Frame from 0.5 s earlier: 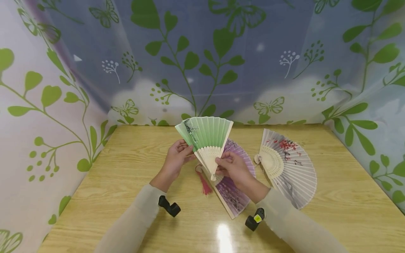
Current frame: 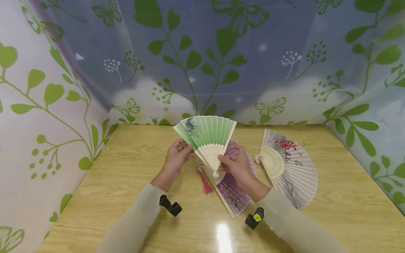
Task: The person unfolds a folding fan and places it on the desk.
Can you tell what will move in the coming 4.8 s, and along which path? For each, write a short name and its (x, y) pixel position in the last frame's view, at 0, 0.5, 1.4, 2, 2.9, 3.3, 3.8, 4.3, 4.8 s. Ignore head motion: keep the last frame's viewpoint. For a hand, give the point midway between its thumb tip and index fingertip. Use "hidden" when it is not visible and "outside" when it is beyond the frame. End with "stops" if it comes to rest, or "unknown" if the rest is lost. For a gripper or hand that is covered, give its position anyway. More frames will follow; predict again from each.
green folding fan: (208, 141) (211, 140) (211, 140) (209, 140) (202, 138) (197, 138) (193, 137) (192, 136) (188, 143)
left hand: (193, 142) (193, 141) (190, 142) (184, 140) (175, 137) (172, 140) (170, 140) (166, 133) (162, 133)
right hand: (223, 151) (222, 155) (221, 161) (217, 163) (208, 161) (204, 161) (200, 160) (190, 162) (176, 166)

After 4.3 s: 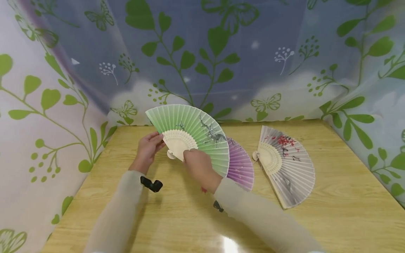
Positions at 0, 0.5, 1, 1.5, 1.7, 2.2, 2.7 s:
green folding fan: (189, 136) (185, 143) (175, 157) (172, 166) (170, 167) (168, 168) (165, 170)
left hand: (164, 134) (160, 134) (155, 145) (152, 152) (150, 153) stops
right hand: (188, 161) (174, 165) (161, 176) (153, 181) (152, 183) stops

